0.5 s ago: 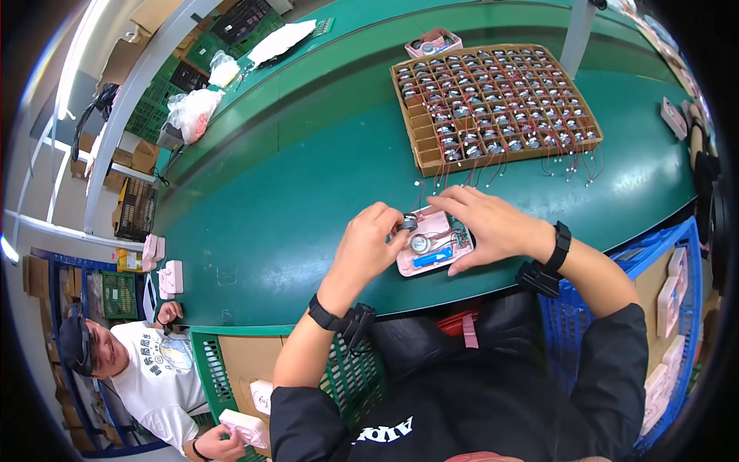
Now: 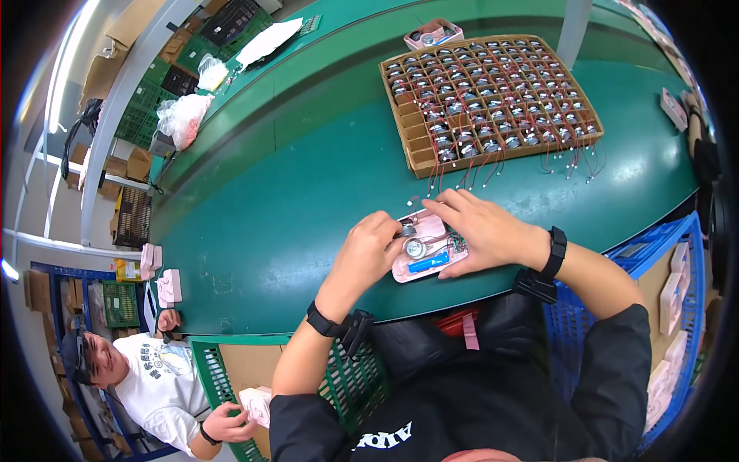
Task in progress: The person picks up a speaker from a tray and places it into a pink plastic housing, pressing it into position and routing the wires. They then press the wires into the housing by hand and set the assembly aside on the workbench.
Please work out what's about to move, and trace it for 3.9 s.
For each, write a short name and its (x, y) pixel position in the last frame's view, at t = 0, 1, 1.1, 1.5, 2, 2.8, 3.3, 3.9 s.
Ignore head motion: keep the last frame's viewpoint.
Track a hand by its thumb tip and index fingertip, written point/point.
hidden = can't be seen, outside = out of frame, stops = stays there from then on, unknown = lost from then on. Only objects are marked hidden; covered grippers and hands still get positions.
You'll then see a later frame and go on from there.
pink plastic housing with blue battery: (428, 246) (425, 242) (422, 245) (413, 249) stops
left hand: (403, 240)/(396, 233) (401, 239)/(400, 228) (403, 238)/(403, 223) (407, 234)/(420, 206) (411, 228)/(413, 208) (414, 223)/(414, 208) (405, 219)/(404, 207) (420, 230)/(419, 220)
right hand: (445, 275)/(427, 202) (445, 271)/(427, 184) (440, 271)/(421, 189) (441, 268)/(424, 210) (440, 263)/(427, 246) (444, 256)/(428, 246) stops

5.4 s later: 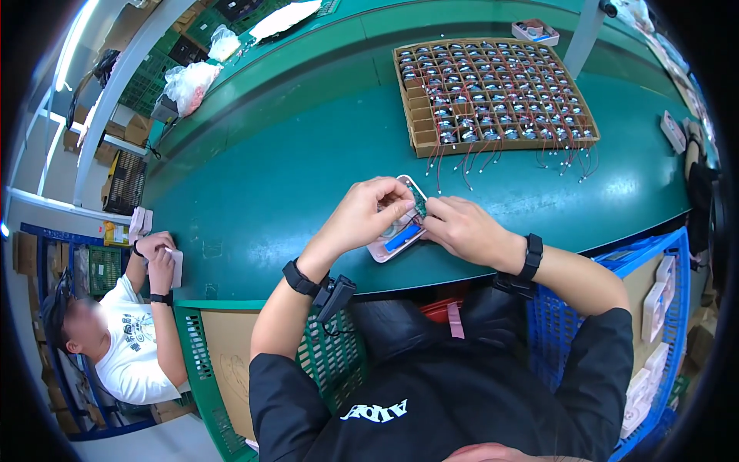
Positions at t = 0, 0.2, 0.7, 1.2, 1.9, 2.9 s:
pink plastic housing with blue battery: (397, 222) (397, 223) (395, 226) (389, 228) (421, 203) (339, 88)
left hand: (409, 205)/(407, 205) (413, 211)/(409, 206) (409, 214)/(406, 210) (406, 216)/(405, 210) (430, 198)/(432, 197) (446, 225)/(454, 216)
right hand: (426, 235)/(436, 228) (423, 238)/(434, 229) (423, 234)/(428, 226) (417, 237)/(421, 228) (438, 219)/(442, 213) (371, 97)/(374, 83)

